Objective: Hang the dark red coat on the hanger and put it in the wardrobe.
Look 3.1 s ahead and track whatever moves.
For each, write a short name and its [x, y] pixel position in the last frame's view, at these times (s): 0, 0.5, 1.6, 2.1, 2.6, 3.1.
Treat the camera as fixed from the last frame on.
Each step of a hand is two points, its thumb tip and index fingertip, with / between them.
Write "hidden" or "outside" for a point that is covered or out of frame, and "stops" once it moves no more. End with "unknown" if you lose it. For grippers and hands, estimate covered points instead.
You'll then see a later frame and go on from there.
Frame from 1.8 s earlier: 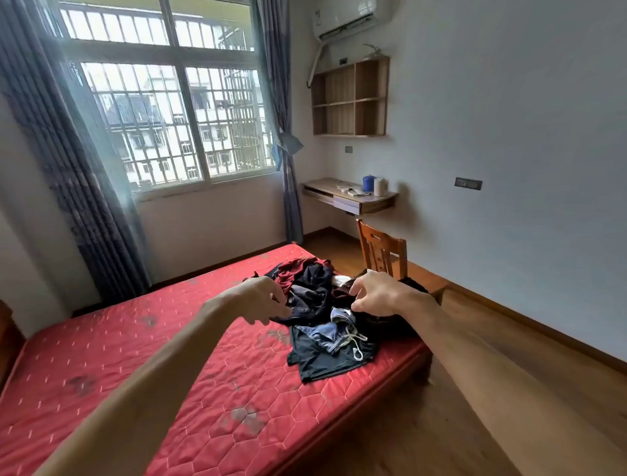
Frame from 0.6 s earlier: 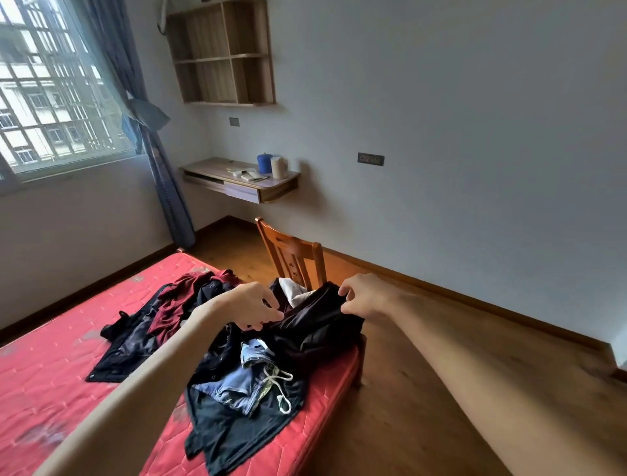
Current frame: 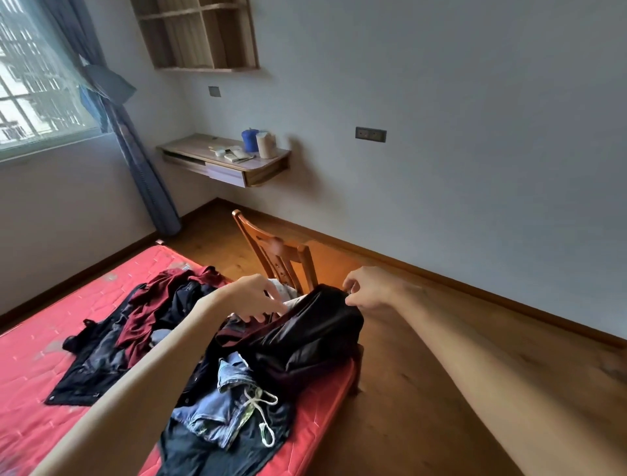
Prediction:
dark red coat: [299, 339] [299, 339] [299, 339] [294, 340] [288, 324] [271, 268]
left hand: [285, 306]/[283, 305] [282, 270]/[278, 271] [244, 314]/[247, 318] [256, 350]/[249, 340] [249, 308]/[247, 317] [226, 209]/[232, 214]
right hand: [347, 300]/[341, 287] [329, 264]/[324, 257] [277, 294]/[274, 295] [303, 314]/[287, 303] [304, 297]/[304, 300] [244, 248]/[256, 246]

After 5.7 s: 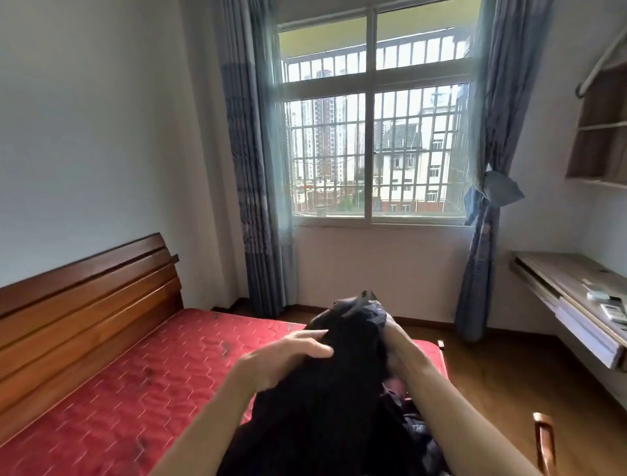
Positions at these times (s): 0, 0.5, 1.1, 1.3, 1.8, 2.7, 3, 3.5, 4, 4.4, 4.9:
dark red coat: [323, 398] [359, 410] [330, 385] [297, 391] [289, 376] [406, 363] [393, 395] outside hidden hidden hidden
left hand: [333, 355]/[337, 344] [315, 340]/[312, 338] [311, 332]/[315, 316] [285, 321]/[283, 310] [202, 323]/[219, 332] [337, 382]/[326, 365] [267, 342]/[257, 342] [93, 303]/[103, 288] unknown
right hand: [347, 317]/[346, 319] [342, 389]/[317, 365] [346, 362]/[354, 344] [317, 384]/[312, 379] [319, 234]/[318, 222] [442, 210]/[425, 217] [465, 262]/[443, 272] [393, 339]/[383, 339] outside/[130, 446] unknown

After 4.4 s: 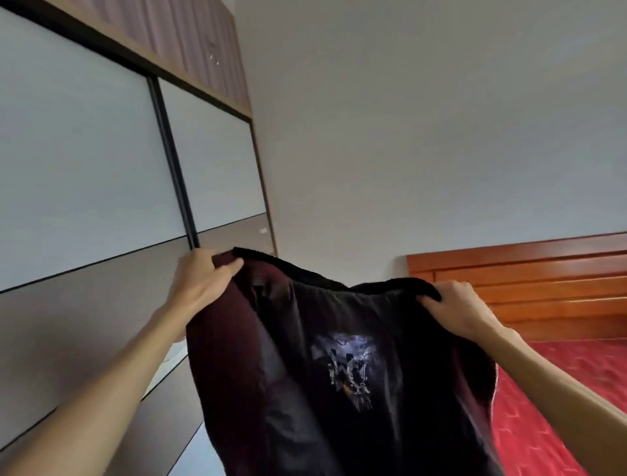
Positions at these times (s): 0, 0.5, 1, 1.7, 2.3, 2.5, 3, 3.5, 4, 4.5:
dark red coat: [338, 378] [141, 393] outside outside outside outside [52, 365] [54, 357] [10, 334] outside
sliding wardrobe door: [88, 265] [88, 265] [88, 265] [48, 268] [78, 269] [105, 265] [133, 259] [161, 248] [191, 258] [191, 258]
left hand: [240, 260]/[228, 278] [135, 295]/[124, 313] outside outside outside outside [31, 322]/[34, 323] [26, 310]/[17, 312] outside outside
right hand: [419, 296]/[429, 311] [148, 283]/[165, 295] outside outside outside outside [80, 298]/[46, 288] [131, 275]/[108, 268] [2, 213]/outside outside

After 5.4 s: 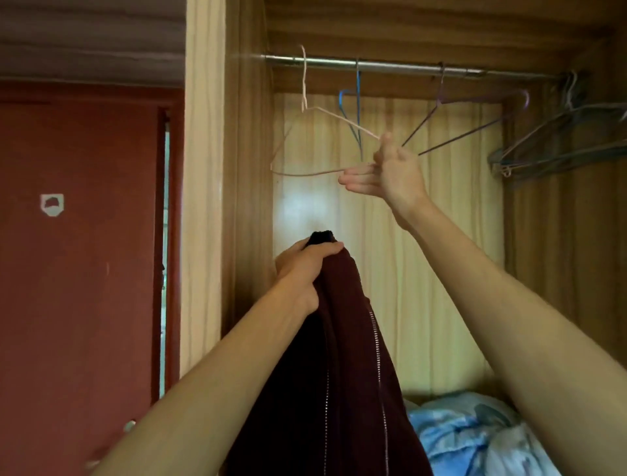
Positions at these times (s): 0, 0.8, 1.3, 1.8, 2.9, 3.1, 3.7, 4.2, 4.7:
dark red coat: [333, 373] outside hidden hidden hidden hidden hidden hidden hidden
pink wire hanger: [321, 142] outside outside hidden hidden hidden hidden hidden hidden
left hand: [349, 248]/[337, 244] outside outside unknown
right hand: [385, 133]/[370, 159] outside outside unknown

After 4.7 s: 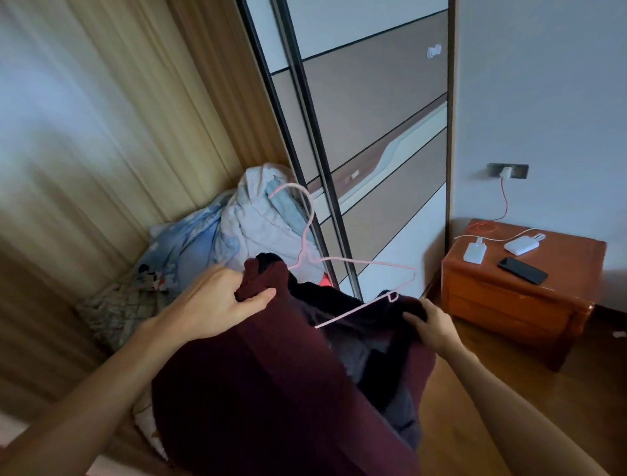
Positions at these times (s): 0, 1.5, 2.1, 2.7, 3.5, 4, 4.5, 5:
dark red coat: [294, 383] [301, 347] [244, 304] [123, 215] outside outside outside outside
pink wire hanger: [313, 285] [260, 304] [197, 249] [17, 120] outside outside outside outside
left hand: [276, 294]/[226, 306] [226, 316]/[179, 335] [139, 267]/[128, 297] outside outside outside outside outside
right hand: [404, 316]/[413, 316] [338, 211]/[348, 211] [282, 202]/[281, 192] [74, 77]/[93, 108] outside outside outside outside

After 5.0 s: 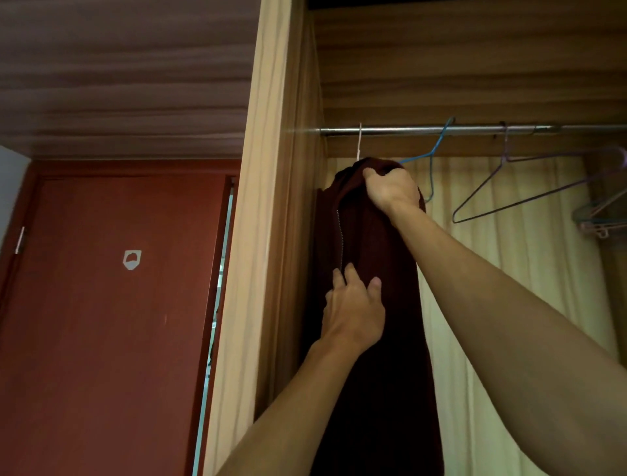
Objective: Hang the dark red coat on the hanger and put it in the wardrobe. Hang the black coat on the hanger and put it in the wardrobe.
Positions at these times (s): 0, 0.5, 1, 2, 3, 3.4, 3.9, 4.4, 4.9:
dark red coat: [377, 324] [388, 364] [380, 390] [380, 390] hidden hidden hidden hidden hidden
left hand: [376, 276]/[348, 258] [411, 350]/[382, 306] outside unknown
right hand: [369, 166]/[373, 185] [402, 232]/[422, 214] outside/[603, 444] unknown

